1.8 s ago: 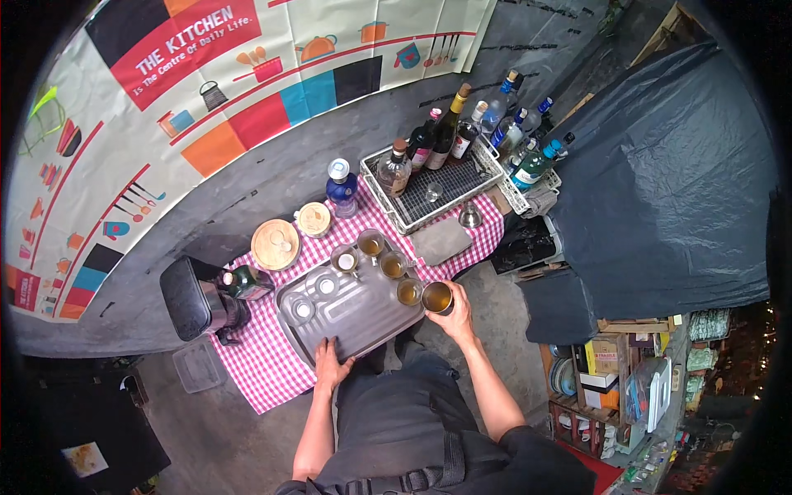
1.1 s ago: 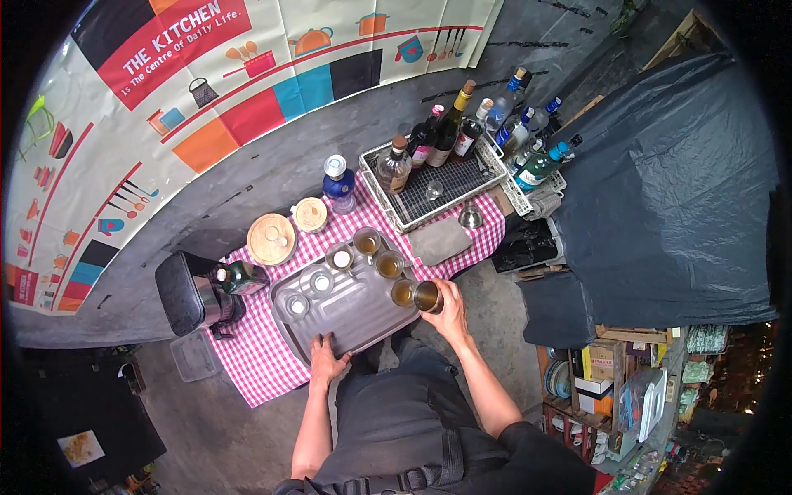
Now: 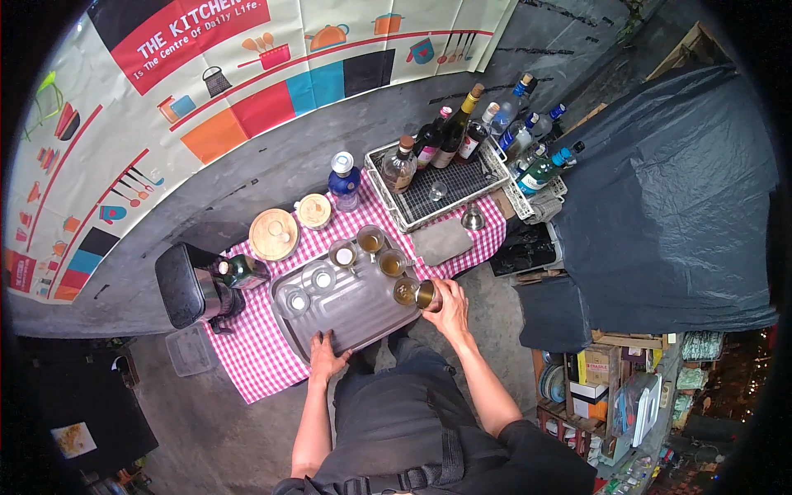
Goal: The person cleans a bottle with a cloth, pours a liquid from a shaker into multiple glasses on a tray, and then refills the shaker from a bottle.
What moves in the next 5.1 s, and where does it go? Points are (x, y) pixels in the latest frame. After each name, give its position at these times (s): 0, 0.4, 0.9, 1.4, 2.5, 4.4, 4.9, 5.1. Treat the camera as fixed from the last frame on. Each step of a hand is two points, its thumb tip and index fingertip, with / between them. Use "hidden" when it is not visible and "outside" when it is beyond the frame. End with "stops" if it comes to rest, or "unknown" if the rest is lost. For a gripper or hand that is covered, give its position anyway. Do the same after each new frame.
steel cocktail shaker cup: (427, 296) (436, 287) (428, 263) (421, 260) (411, 244) (366, 248) (365, 247) (374, 243)
right hand: (426, 314)/(436, 278) (424, 301)/(441, 267) (421, 279)/(431, 243) (421, 277)/(423, 241) (405, 262)/(415, 223) (370, 266)/(365, 228) (370, 266)/(366, 226) (371, 265)/(378, 224)

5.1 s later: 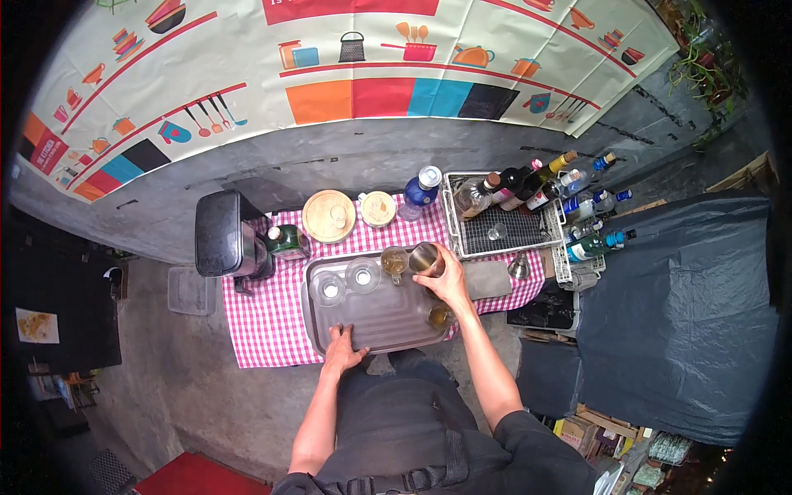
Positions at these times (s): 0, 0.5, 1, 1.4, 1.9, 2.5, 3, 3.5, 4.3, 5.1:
steel cocktail shaker cup: (426, 260) (477, 295) (463, 323) (456, 324) (461, 315) (454, 292) (456, 288) (447, 265) (444, 258) (462, 288)
right hand: (416, 279)/(436, 243) (460, 309)/(482, 282) (450, 336)/(474, 306) (448, 340)/(469, 309) (447, 332)/(471, 301) (446, 308)/(464, 275) (448, 306)/(466, 272) (437, 283)/(457, 250) (435, 277)/(454, 242) (450, 305)/(471, 271)

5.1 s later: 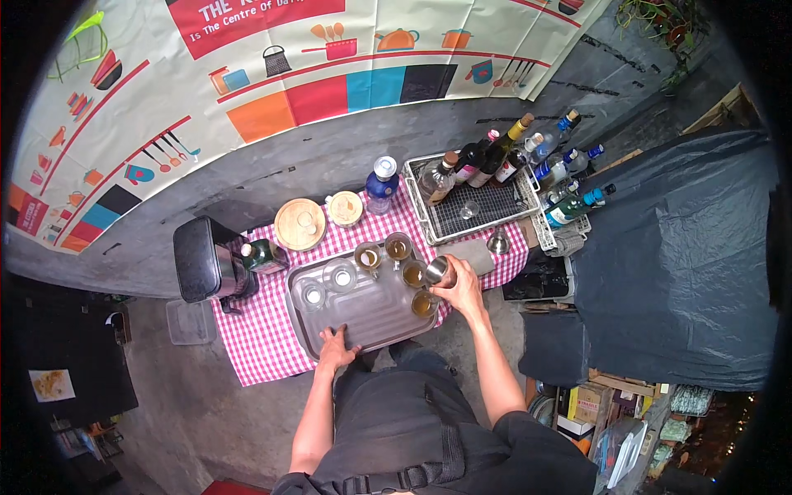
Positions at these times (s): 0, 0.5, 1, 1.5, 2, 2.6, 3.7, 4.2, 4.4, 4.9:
steel cocktail shaker cup: (441, 272) (436, 275) (435, 275) (439, 276) (442, 307) (442, 299) (384, 253) (372, 253) (373, 254) (442, 252)
right hand: (432, 291)/(447, 254) (430, 295)/(442, 258) (430, 295)/(441, 257) (432, 298)/(446, 260) (438, 325)/(448, 288) (434, 319)/(448, 282) (390, 271)/(386, 234) (388, 267)/(371, 235) (387, 267)/(372, 234) (425, 272)/(448, 235)

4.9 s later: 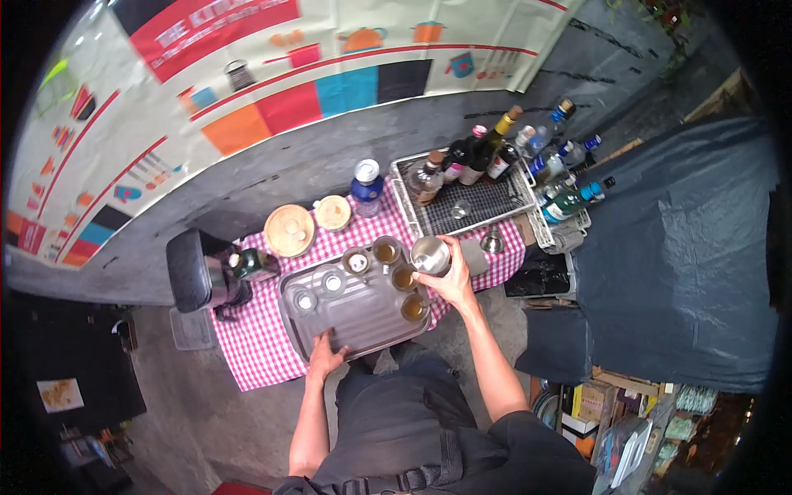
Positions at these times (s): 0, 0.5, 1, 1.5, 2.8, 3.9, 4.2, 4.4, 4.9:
steel cocktail shaker cup: (431, 256) (491, 272) (476, 308) (472, 282) (477, 247) (499, 238) stops
green bottle with turquoise label: (566, 204) (566, 204) (566, 204) (566, 204) (566, 204) (566, 204) (555, 208) (553, 208) (595, 209)
turquoise bottle cap: (596, 188) (596, 188) (596, 188) (596, 188) (596, 188) (596, 188) (588, 190) (586, 192) (639, 196)
left hand: (347, 349)/(329, 326) (352, 325)/(350, 318) (462, 330)/(463, 290) (471, 302)/(462, 267) (472, 269)/(456, 253) (501, 277)/(493, 289) (510, 267)/(505, 278) (519, 264)/(514, 272) (549, 263)/(534, 241)
right hand: (414, 276)/(438, 237) (473, 286)/(497, 258) (462, 327)/(485, 287) (488, 271)/(497, 253) (502, 249)/(507, 234) (562, 230)/(569, 229) (554, 201)/(564, 209) (552, 202)/(560, 211) (593, 209)/(598, 204)

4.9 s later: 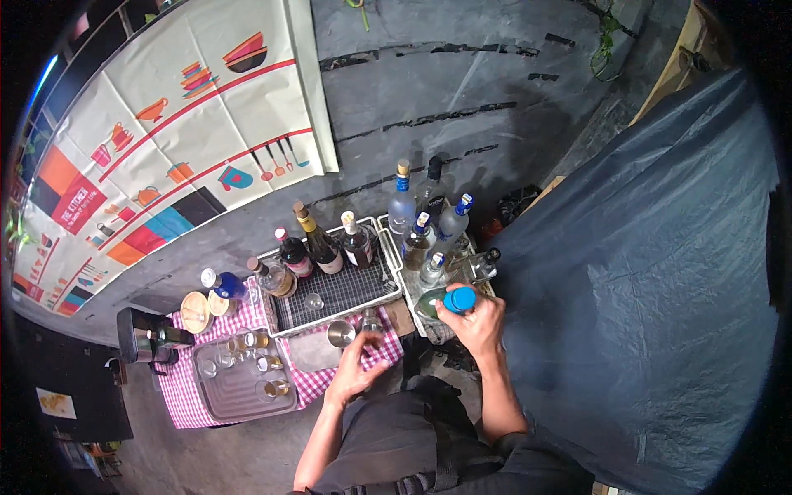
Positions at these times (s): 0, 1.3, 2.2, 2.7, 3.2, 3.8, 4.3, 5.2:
green bottle with turquoise label: (439, 304) (329, 432) (335, 423) (327, 430) (316, 424) (338, 428) (316, 408) (308, 402)
turquoise bottle cap: (463, 298) (336, 414) (350, 415) (339, 433) (330, 419) (383, 362) (402, 339) (389, 318)
left hand: (391, 365)/(380, 338) (342, 455)/(333, 412) (343, 447)/(335, 394) (332, 453)/(338, 402) (319, 448)/(318, 397) (326, 455)/(336, 407) (325, 438)/(309, 387) (330, 424)/(307, 393)
right hand: (437, 305)/(452, 295) (335, 397)/(353, 397) (352, 392)/(372, 392) (347, 422)/(363, 402) (338, 397)/(355, 398) (367, 397)/(383, 407) (394, 338)/(402, 333) (394, 323)/(394, 307)

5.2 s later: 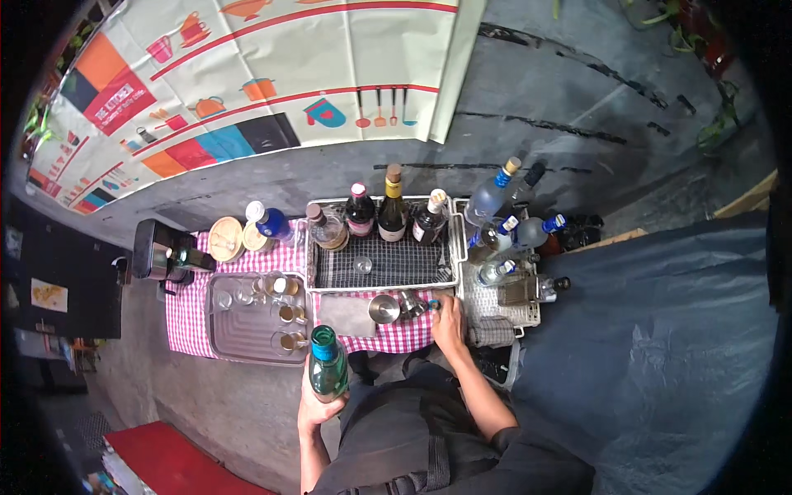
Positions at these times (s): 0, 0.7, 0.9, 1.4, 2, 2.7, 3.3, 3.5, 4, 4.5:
green bottle with turquoise label: (328, 369) (326, 382) (325, 380) (331, 379) (357, 381) (343, 374) (338, 363) stops
small clear shot glass: (363, 265) (368, 264) (364, 263) (368, 258) (390, 328) (378, 338) (375, 331) (381, 324) (391, 321) (388, 318)
left hand: (344, 398)/(330, 360) (345, 409)/(319, 366) (343, 409)/(316, 366) (345, 409)/(320, 366) (370, 412)/(348, 369) (348, 404)/(334, 362) (340, 395)/(326, 353) (345, 395)/(330, 352) (352, 394)/(337, 357) (349, 391)/(329, 354)
right hand: (435, 310)/(441, 293) (370, 280)/(367, 252) (366, 281)/(361, 253) (363, 272)/(366, 247) (386, 344)/(381, 316) (379, 349)/(376, 320) (377, 342)/(370, 315) (381, 336)/(374, 310) (390, 331)/(380, 307) (388, 329)/(378, 305)

